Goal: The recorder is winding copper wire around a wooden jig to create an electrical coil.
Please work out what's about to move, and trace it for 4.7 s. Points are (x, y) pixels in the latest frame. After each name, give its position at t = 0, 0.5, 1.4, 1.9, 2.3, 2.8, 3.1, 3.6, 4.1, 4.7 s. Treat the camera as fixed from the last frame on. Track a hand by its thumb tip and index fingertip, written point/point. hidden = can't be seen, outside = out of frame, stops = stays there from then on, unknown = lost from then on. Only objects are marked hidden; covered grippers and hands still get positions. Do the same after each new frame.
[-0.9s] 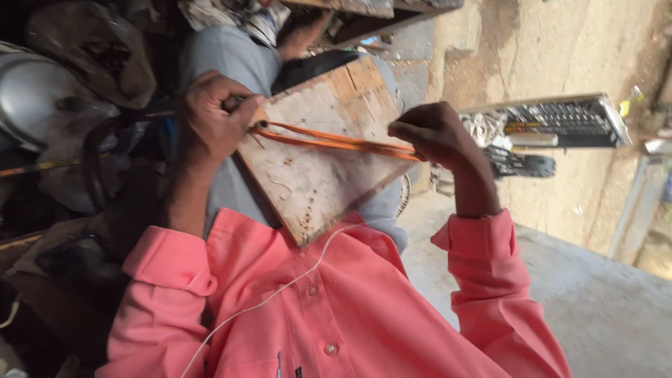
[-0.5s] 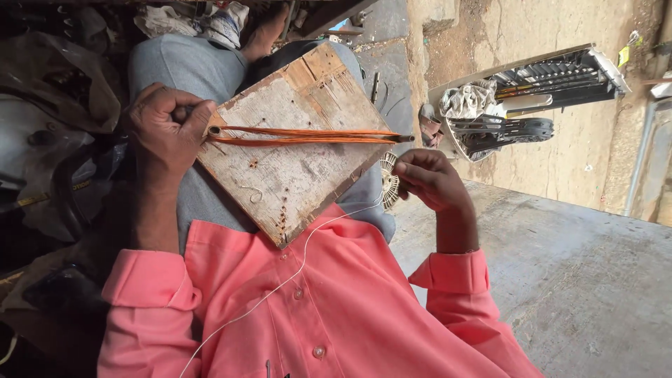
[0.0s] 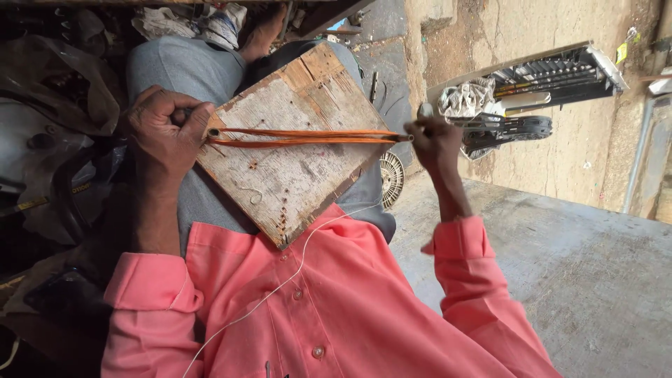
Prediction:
wooden winding jig board: (297, 144) (293, 146) (294, 139) (292, 138) (296, 138) (293, 142) (301, 153) (289, 156) (297, 150) (289, 160)
copper wire coil: (304, 136) (302, 140) (299, 132) (296, 133) (299, 137) (302, 137) (309, 145) (304, 144) (308, 138) (259, 152)
left hand: (212, 105)/(199, 112) (207, 106)/(193, 113) (210, 99)/(195, 104) (206, 100)/(190, 102) (210, 100)/(194, 107) (211, 101)/(197, 107) (211, 111)/(199, 112) (211, 114)/(195, 116) (212, 108)/(199, 109) (212, 118)/(193, 120)
right hand: (410, 126)/(411, 125) (307, 201)/(313, 199) (420, 188)/(410, 187) (405, 116)/(379, 108) (418, 138)/(412, 147) (362, 197)/(358, 190) (204, 182)/(216, 179) (330, 120)/(341, 115) (399, 155)/(404, 151) (209, 130)/(208, 118)

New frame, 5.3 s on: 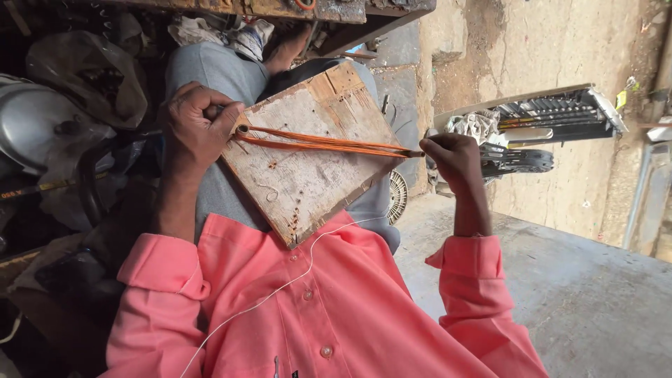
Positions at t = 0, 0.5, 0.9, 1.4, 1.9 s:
wooden winding jig board: (313, 152) (310, 157) (298, 156) (315, 152) (314, 152)
right hand: (422, 144)/(421, 147) (284, 224)/(278, 221) (265, 94)/(270, 89) (404, 171)/(402, 170) (403, 185)/(401, 193)

